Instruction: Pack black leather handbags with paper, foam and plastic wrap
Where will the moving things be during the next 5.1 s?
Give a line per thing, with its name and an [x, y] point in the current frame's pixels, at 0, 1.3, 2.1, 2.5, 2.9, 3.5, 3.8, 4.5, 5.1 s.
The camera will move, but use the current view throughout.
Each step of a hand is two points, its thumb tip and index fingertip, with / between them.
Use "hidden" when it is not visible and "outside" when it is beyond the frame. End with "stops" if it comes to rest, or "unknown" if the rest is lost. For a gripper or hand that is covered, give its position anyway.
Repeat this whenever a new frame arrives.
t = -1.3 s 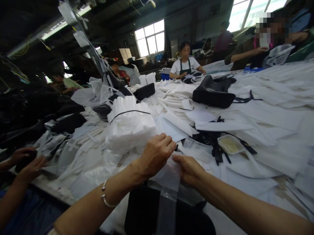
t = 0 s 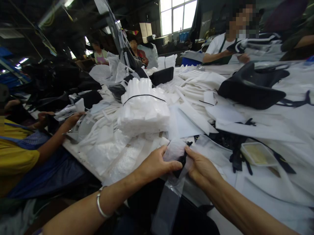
white tissue paper sheet: [176, 155] [176, 149] [174, 144] [171, 139] [175, 141] [178, 137] [179, 139] [181, 137] [182, 135]
black leather tag with strap: [181, 164] [172, 154] [170, 151] [167, 143] [168, 143] [176, 138] [182, 140] hidden hidden
left hand: [183, 165]/[177, 155] [175, 153]/[178, 148] [171, 148]/[176, 145] [168, 137]/[165, 137] [168, 142]/[168, 140] [175, 141]/[174, 141] [174, 140]/[175, 138] [172, 142]/[178, 140] [176, 134]/[179, 135]
right hand: [183, 147]/[182, 144] [188, 151]/[179, 140] [180, 145]/[178, 143] [180, 140]/[181, 142] [180, 140]/[183, 142] [181, 139]/[183, 140] [181, 147]/[181, 144] [181, 139]/[180, 138] [180, 140]/[177, 136]

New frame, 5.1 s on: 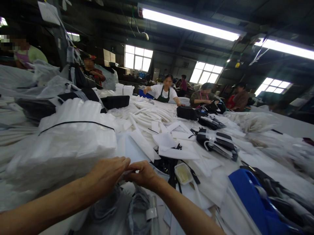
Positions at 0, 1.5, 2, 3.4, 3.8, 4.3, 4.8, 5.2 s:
white tissue paper sheet: [126, 172] [118, 178] [125, 175] [114, 180] [116, 182] [116, 172] [111, 168] [109, 176]
black leather tag with strap: hidden hidden hidden [119, 181] [120, 182] [116, 174] [111, 166] [110, 173]
left hand: [119, 173]/[123, 172] [100, 179]/[101, 183] [120, 182]/[125, 171] [103, 169]/[102, 170] [106, 177]/[114, 170] [108, 172]/[118, 164] [103, 188]/[115, 159] [106, 178]/[108, 177]
right hand: [123, 179]/[121, 175] [125, 182]/[126, 176] [126, 181]/[129, 174] [128, 183]/[125, 180] [128, 183]/[126, 179] [118, 181]/[120, 165] [112, 173]/[118, 168] [110, 176]/[116, 165]

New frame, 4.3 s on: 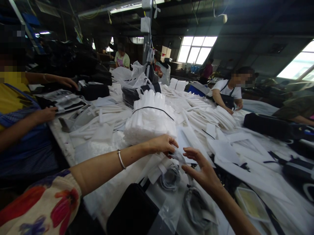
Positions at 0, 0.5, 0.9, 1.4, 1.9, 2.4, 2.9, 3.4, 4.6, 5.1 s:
white tissue paper sheet: [179, 156] [178, 151] [175, 156] [175, 157] [177, 157] [176, 154] [176, 154] [177, 153] hidden [188, 163]
black leather tag with strap: [179, 158] [178, 150] [176, 154] [172, 157] [174, 158] [176, 159] [176, 156] [176, 154] hidden hidden
left hand: [175, 153]/[180, 150] [176, 164]/[183, 145] [173, 157]/[175, 157] [172, 167]/[172, 160] [174, 161]/[175, 163] [173, 159]/[171, 158] [175, 155]/[170, 154] [171, 156]/[173, 153] [188, 158]/[192, 157] [184, 164]/[184, 159]
right hand: [183, 165]/[183, 152] [178, 156]/[181, 154] [177, 157]/[179, 150] [177, 158]/[177, 154] [177, 159]/[177, 154] [180, 156]/[179, 153] [174, 160]/[174, 152] [177, 157]/[177, 153] [173, 160]/[175, 162] [193, 162]/[186, 157]

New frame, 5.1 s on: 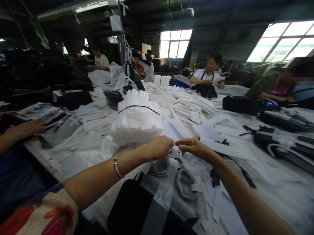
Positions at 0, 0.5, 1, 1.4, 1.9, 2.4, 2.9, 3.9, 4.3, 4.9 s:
left hand: [171, 151]/[172, 148] [169, 150]/[168, 147] [166, 148]/[169, 148] [167, 150]/[169, 148] [172, 151]/[166, 154] [170, 150]/[170, 150] [174, 152]/[174, 148] [172, 149]/[174, 149] [174, 150]/[174, 149] [169, 153]/[169, 152]
right hand: [178, 147]/[174, 145] [170, 153]/[172, 152] [170, 154]/[172, 150] [170, 151]/[171, 149] [174, 150]/[173, 153] [174, 148]/[170, 153] [174, 150]/[172, 155] [173, 149]/[171, 152] [173, 150]/[172, 153] [169, 155]/[169, 154]

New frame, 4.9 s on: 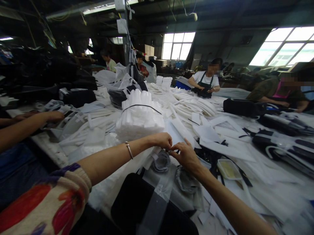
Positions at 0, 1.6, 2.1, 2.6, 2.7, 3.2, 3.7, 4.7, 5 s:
white tissue paper sheet: [171, 149] hidden hidden [173, 152] [173, 153] [171, 152] [170, 152] [172, 139] [176, 146]
piece of clear tape: hidden outside outside [233, 173] [193, 156] [172, 152] [171, 151] hidden hidden
right hand: [170, 152]/[170, 152] outside outside [241, 175]/[237, 171] [196, 153]/[197, 153] [173, 150]/[177, 149] [172, 150]/[174, 151] [174, 145]/[175, 132] unknown

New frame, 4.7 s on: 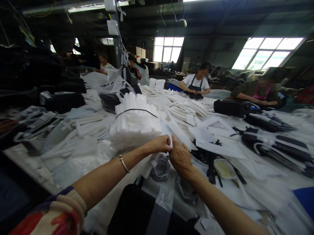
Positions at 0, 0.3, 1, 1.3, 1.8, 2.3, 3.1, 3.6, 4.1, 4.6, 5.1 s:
white tissue paper sheet: [170, 143] [175, 151] [169, 146] [168, 149] hidden hidden hidden hidden [168, 146] [169, 146] [174, 154]
left hand: [170, 150]/[170, 148] [169, 153]/[171, 152] [172, 149]/[170, 148] [170, 149]/[165, 153] [169, 148]/[166, 149] [168, 150]/[165, 151] [171, 148]/[169, 149] [168, 147]/[166, 150] [168, 145]/[168, 143] [166, 149]/[167, 144] [173, 161]/[173, 150]

